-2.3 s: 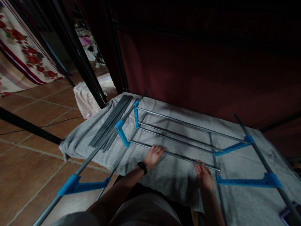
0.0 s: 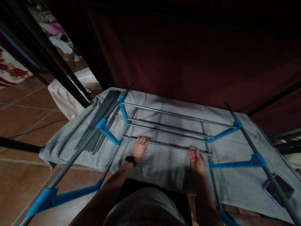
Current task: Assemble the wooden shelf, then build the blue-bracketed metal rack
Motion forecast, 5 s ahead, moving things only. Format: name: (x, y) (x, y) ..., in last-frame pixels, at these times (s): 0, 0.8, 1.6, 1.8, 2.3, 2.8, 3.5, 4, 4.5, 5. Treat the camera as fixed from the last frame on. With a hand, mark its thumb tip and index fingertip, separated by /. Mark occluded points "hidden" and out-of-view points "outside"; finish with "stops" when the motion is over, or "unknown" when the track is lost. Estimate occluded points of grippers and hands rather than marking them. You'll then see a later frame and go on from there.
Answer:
silver metal rod: (165, 144) (165, 146) (164, 146) (164, 145) (163, 145) (161, 143) (160, 143) (160, 143) (161, 138) (162, 132)
left hand: (148, 143)/(151, 142) (149, 144)/(150, 143) (154, 146)/(151, 145) (153, 145)/(151, 145) (153, 146)/(152, 143) (153, 144)/(151, 144) (152, 144)/(152, 143) (154, 145)/(152, 144) (157, 141)/(156, 137) (159, 135)/(159, 132)
right hand: (197, 151)/(197, 151) (197, 151)/(196, 150) (196, 151)/(196, 150) (196, 150)/(195, 150) (196, 150)/(196, 150) (197, 149)/(196, 149) (197, 149)/(197, 148) (199, 149)/(198, 149) (208, 141)/(208, 144) (211, 131)/(212, 136)

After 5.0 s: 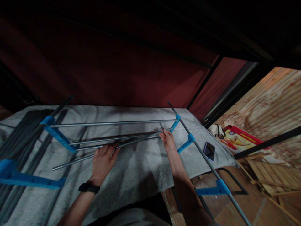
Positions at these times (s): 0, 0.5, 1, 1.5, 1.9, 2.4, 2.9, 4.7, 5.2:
silver metal rod: (121, 146) (122, 143) (121, 142) (121, 139) (120, 137) (119, 135) (120, 134) (126, 137) (125, 137)
left hand: (118, 151)/(117, 147) (119, 147)/(118, 145) (119, 145)/(118, 142) (119, 143)/(118, 139) (119, 141)/(118, 138) (118, 139)/(118, 136) stops
right hand: (164, 129)/(166, 133) (164, 128)/(165, 129) (164, 128)/(165, 129) (170, 133)/(172, 132) (173, 132)/(176, 125) (173, 132)/(175, 125) unknown

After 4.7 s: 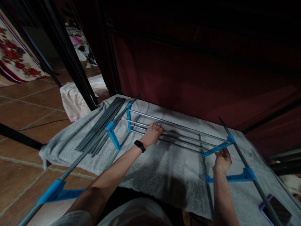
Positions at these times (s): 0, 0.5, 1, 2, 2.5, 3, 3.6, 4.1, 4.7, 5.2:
silver metal rod: (168, 135) (168, 134) (169, 132) (167, 132) (166, 131) (164, 128) (166, 128) stops
left hand: (163, 132)/(162, 132) (163, 133)/(163, 131) (163, 132)/(164, 129) (125, 111)/(131, 117) (125, 110)/(131, 118) (124, 111)/(128, 115) (126, 112)/(130, 115) stops
right hand: (217, 152)/(221, 147) (213, 156)/(222, 151) (177, 141)/(173, 132) (169, 135)/(168, 134) (153, 131)/(150, 126) (131, 123)/(130, 116) (133, 122)/(129, 117) stops

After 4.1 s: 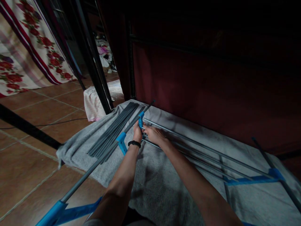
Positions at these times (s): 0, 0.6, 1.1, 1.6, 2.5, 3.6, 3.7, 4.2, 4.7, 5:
silver metal rod: (185, 148) (185, 148) (185, 149) (185, 148) (186, 149) (194, 152) stops
metal rack frame with blue brackets: (195, 142) (195, 142) (196, 143) (196, 143) (197, 143) (200, 146) stops
left hand: (140, 120)/(143, 124) (141, 120)/(143, 124) (141, 120)/(143, 124) (141, 121)/(143, 125) (142, 121)/(145, 125) (137, 113)/(146, 119) (138, 113)/(147, 119) (140, 113)/(146, 121) stops
right hand: (145, 132)/(141, 126) (145, 132)/(141, 127) (145, 132)/(141, 128) (145, 132)/(142, 129) (146, 131)/(144, 127) (163, 132)/(162, 124) (164, 131)/(163, 124) (165, 132)/(162, 126) stops

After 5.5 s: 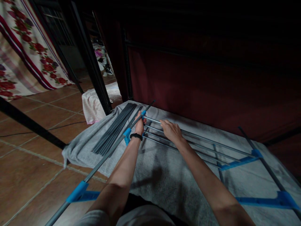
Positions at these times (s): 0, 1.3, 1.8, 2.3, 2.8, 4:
metal rack frame with blue brackets: (192, 135) (192, 135) (192, 134) (187, 131) (187, 131) (192, 134)
right hand: (162, 125)/(159, 122) (160, 125)/(159, 123) (160, 124)/(160, 124) (166, 127)/(168, 125) (167, 126)/(167, 126) (167, 126)/(167, 127)

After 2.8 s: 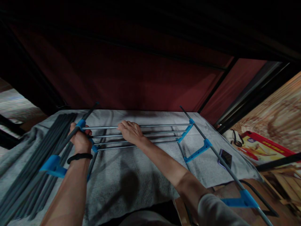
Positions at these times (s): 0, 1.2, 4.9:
left hand: (74, 122)/(81, 127) (72, 123)/(83, 129) (98, 147)/(96, 146)
right hand: (118, 130)/(120, 129) (118, 129)/(120, 131) (182, 144)/(188, 139)

